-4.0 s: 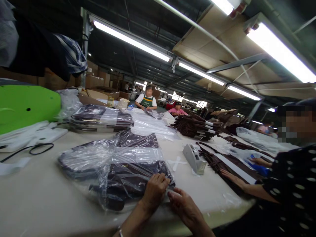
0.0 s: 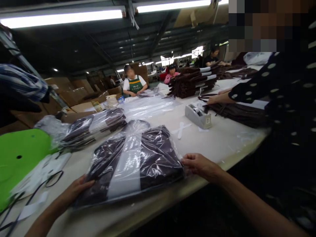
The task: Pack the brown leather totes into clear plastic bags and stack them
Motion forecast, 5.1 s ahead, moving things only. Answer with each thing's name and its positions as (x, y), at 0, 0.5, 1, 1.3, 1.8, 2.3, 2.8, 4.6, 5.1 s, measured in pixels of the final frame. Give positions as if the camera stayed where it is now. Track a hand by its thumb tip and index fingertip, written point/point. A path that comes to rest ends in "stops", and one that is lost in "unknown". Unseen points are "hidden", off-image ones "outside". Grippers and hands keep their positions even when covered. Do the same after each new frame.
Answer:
brown tote wrapped in clear plastic bag: (132, 161) (131, 158) (131, 161) (126, 158) (122, 162) (115, 167) (116, 169) hidden hidden
left hand: (97, 180)/(99, 177) (112, 167)/(111, 161) (161, 181)/(165, 171) (148, 186)/(152, 180) (149, 208)/(147, 201) (146, 186)/(148, 183) (145, 201)/(145, 189) unknown
right hand: (182, 160)/(184, 164) (180, 179)/(176, 170) (171, 178)/(171, 177) (161, 178)/(159, 176) (154, 177)/(153, 181) (147, 181)/(143, 186) (148, 196)/(138, 198) (200, 110)/(203, 112) (211, 117)/(214, 115)

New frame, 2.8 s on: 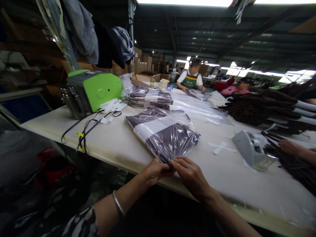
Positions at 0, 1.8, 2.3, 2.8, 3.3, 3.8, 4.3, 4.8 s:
right hand: (176, 168)/(169, 163) (260, 145)/(263, 149) (275, 161)/(282, 162) (256, 163)/(259, 170) (172, 154)/(176, 154) (171, 158)/(178, 165) (170, 166)/(176, 163) (174, 162)/(172, 160)

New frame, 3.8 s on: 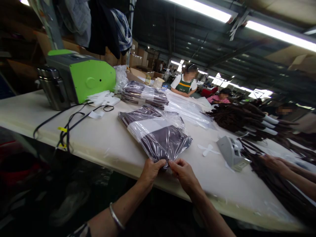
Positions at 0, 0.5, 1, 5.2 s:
brown tote wrapped in clear plastic bag: (155, 134) (156, 134) (158, 135) (146, 90)
left hand: (167, 160)/(166, 161) (166, 159)/(165, 160) (168, 160)/(165, 159) (140, 91)/(140, 96)
right hand: (170, 161)/(175, 167) (167, 168)/(173, 165) (173, 165)/(170, 162) (163, 105)/(163, 114)

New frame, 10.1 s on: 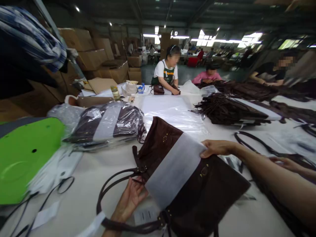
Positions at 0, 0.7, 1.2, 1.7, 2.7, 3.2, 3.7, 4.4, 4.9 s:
brown leather tote with white paper band: (183, 172) (168, 190) (171, 183) (156, 188) (150, 210) (151, 207) stops
left hand: (134, 177)/(140, 178) (135, 193)/(136, 190) (142, 163)/(142, 160) (159, 138)/(160, 135) (130, 164)/(129, 164) (153, 158)/(155, 156) (130, 174)/(134, 176) (139, 151)/(137, 142) (139, 150)/(140, 141)
right hand: (204, 159)/(199, 160) (188, 172)/(189, 169) (193, 186)/(195, 183) outside/(158, 236) (171, 211)/(169, 195) stops

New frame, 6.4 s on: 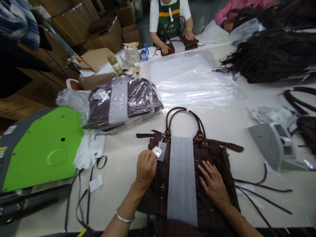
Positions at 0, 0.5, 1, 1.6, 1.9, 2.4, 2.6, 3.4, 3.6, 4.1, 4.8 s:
left hand: (153, 159)/(157, 160) (159, 159)/(159, 149) (166, 156)/(166, 148) (150, 162)/(147, 156) (156, 154)/(154, 154) (158, 148)/(155, 147) (158, 146)/(157, 146) (156, 170)/(161, 168) (155, 166)/(159, 166) (146, 157)/(146, 152) (152, 139)/(152, 142)
right hand: (200, 177)/(198, 166) (201, 177)/(198, 165) (201, 176)/(198, 165) (242, 188)/(241, 182) (237, 190)/(235, 190) (221, 167)/(223, 163) (218, 165)/(217, 165) (217, 168)/(218, 164) stops

